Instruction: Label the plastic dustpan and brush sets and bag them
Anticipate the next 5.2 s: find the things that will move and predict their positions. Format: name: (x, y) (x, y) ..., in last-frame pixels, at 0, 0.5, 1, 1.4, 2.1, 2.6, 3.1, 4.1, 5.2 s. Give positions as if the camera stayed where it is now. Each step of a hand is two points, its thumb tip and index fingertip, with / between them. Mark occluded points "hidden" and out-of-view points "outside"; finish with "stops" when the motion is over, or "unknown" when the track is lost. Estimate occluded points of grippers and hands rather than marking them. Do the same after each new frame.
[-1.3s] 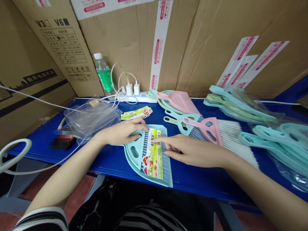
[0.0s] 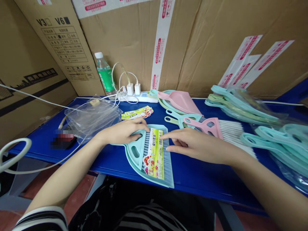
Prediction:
right hand: (164, 148)/(157, 142) (166, 150)/(159, 148) (165, 151)/(153, 147) (165, 150)/(153, 145) stops

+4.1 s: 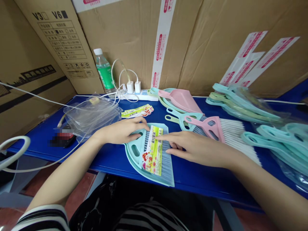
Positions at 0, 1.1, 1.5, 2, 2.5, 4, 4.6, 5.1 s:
mint green dustpan and brush set: (146, 152) (146, 152) (146, 152) (146, 152) (146, 152) (148, 141) stops
yellow-green printed label card: (154, 151) (154, 150) (154, 151) (154, 150) (154, 151) (154, 140) (155, 140) (157, 138)
left hand: (140, 135)/(150, 133) (140, 135)/(150, 133) (140, 135)/(150, 133) (139, 135)/(150, 133) (140, 134)/(149, 133) (143, 123)/(149, 118) (141, 123)/(146, 119) (134, 116)/(136, 115)
right hand: (165, 149)/(153, 140) (166, 150)/(153, 142) (165, 149)/(153, 141) (164, 149)/(152, 144) (165, 151)/(150, 151) (160, 135)/(163, 110) (157, 140)/(147, 129) (158, 140)/(149, 122)

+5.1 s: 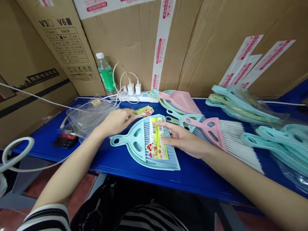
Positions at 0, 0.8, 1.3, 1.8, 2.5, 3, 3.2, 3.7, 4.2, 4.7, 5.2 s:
mint green dustpan and brush set: (148, 141) (153, 131) (154, 131) (157, 129) (169, 120) (169, 121) (167, 124) (165, 126) (163, 128) (161, 128) (159, 129)
yellow-green printed label card: (157, 139) (161, 129) (162, 130) (165, 126) (179, 117) (178, 119) (176, 120) (173, 122) (171, 124) (170, 125) (168, 126)
clear plastic bag: (93, 117) (94, 117) (96, 119) (97, 121) (99, 123) (101, 123) (102, 123) (111, 126) stops
left hand: (134, 117)/(136, 116) (116, 119)/(111, 118) unknown
right hand: (158, 141)/(150, 124) (162, 130)/(159, 114) (163, 130)/(160, 115) (167, 127)/(163, 111) (181, 118)/(176, 102) (180, 119)/(175, 104) (177, 120)/(172, 106) unknown

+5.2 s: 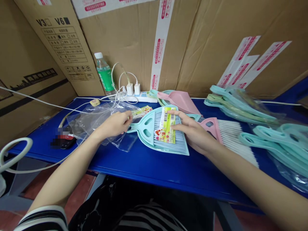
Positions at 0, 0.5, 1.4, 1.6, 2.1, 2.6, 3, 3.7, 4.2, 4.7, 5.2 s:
mint green dustpan and brush set: (158, 129) (154, 131) (153, 132) (153, 132) (153, 132) (150, 135) stops
yellow-green printed label card: (167, 126) (164, 129) (162, 130) (162, 130) (161, 130) (161, 134) stops
left hand: (129, 121)/(130, 125) (133, 121)/(133, 124) (133, 123)/(135, 124) (134, 124)/(135, 125) (135, 123)/(135, 124) (134, 126)/(134, 127) stops
right hand: (169, 128)/(164, 114) (164, 130)/(161, 116) (163, 130)/(158, 116) (163, 130)/(158, 116) (162, 131)/(158, 116) (161, 134)/(155, 122) stops

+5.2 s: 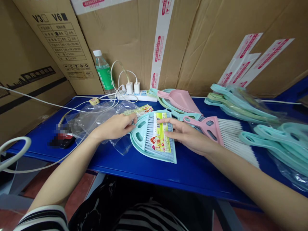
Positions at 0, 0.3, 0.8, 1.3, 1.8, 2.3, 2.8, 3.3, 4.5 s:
mint green dustpan and brush set: (150, 134) (150, 135) (149, 136) (148, 136) (147, 136) (146, 137) (145, 138) (144, 138) (142, 135)
left hand: (133, 126)/(133, 127) (133, 126)/(134, 127) (133, 127)/(133, 128) (133, 127)/(132, 128) (132, 127)/(132, 127) (131, 128)/(131, 126) (130, 127)/(130, 126) (131, 127)/(130, 126) (138, 120)/(139, 118)
right hand: (161, 132)/(153, 123) (160, 134)/(153, 125) (160, 134)/(153, 127) (159, 135)/(153, 130) (159, 137)/(153, 131) (159, 137)/(153, 133) (158, 139)/(152, 135) (159, 139)/(152, 134) (157, 136)/(153, 125)

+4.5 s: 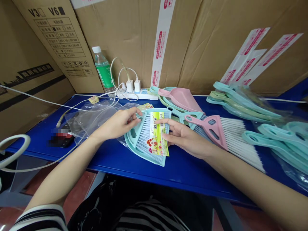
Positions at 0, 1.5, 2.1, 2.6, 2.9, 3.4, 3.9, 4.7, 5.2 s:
mint green dustpan and brush set: (143, 134) (144, 131) (141, 131) (135, 127) (135, 129) (138, 130) (138, 131) (142, 135) (146, 134)
yellow-green printed label card: (158, 134) (161, 131) (156, 132) (149, 130) (149, 132) (151, 132) (152, 134) (152, 141) (154, 141)
clear plastic bag: (112, 126) (118, 128) (123, 129) (127, 129) (129, 130) (133, 131) (136, 133) (144, 142) (147, 142)
left hand: (138, 119)/(140, 117) (116, 116)/(121, 112) (112, 115)/(116, 110) (104, 116)/(108, 114) (105, 115)/(110, 113) (109, 116)/(115, 115) (110, 115)/(115, 115) (117, 115)/(124, 112) (121, 114)/(124, 110)
right hand: (158, 135)/(154, 124) (160, 132)/(153, 120) (160, 132)/(155, 123) (160, 133)/(154, 127) (166, 136)/(154, 135) (165, 134)/(156, 136) (167, 134)/(162, 144) (171, 131)/(161, 128) (170, 140)/(157, 128)

